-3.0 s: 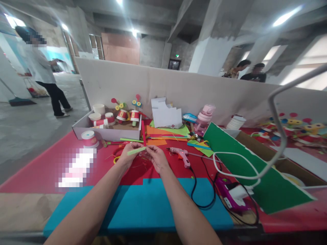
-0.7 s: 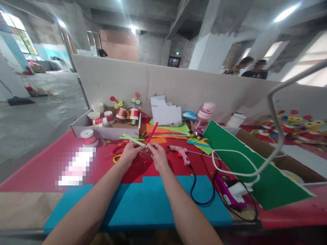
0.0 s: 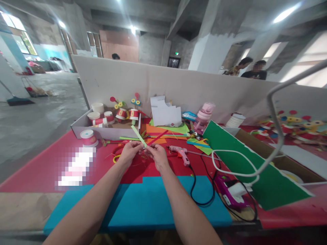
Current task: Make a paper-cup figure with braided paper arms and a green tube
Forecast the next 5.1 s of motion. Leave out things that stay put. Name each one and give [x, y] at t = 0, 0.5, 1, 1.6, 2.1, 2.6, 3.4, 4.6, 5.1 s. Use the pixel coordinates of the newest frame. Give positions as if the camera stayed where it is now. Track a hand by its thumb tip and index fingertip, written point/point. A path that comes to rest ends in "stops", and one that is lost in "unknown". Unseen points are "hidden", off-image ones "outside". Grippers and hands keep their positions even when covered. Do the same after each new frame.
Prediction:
right hand: [146, 145]/[149, 146] [146, 145]/[149, 147] [149, 143]/[151, 145] [162, 140]/[163, 143] [147, 147]/[149, 148] [146, 147]/[146, 146] [146, 146]/[147, 145] [146, 146]/[148, 147] [148, 145]/[149, 147]

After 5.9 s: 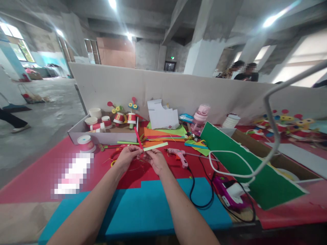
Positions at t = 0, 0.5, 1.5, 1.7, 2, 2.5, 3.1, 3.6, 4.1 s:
right hand: [146, 150]/[147, 150] [144, 150]/[144, 150] [144, 149]/[145, 149] [144, 149]/[144, 149] [144, 148]/[145, 150] [144, 149]/[144, 151] [143, 150]/[145, 151] [144, 149]/[145, 151] [159, 142]/[160, 144]

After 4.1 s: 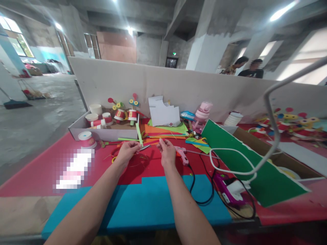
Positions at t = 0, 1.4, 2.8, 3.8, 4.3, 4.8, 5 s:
right hand: [160, 139]/[161, 141] [145, 146]/[146, 145] [145, 147]/[147, 147] [145, 145]/[148, 146] [151, 142]/[152, 145] [153, 143]/[154, 145] [146, 147]/[146, 146]

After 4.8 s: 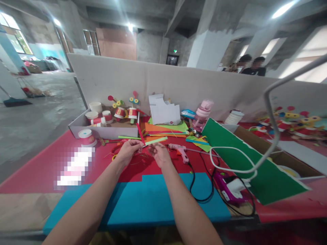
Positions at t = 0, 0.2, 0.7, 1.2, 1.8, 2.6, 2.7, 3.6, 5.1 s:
right hand: [153, 141]/[154, 143] [146, 145]/[146, 144] [145, 145]/[146, 144] [147, 142]/[148, 143] [146, 143]/[146, 144] stops

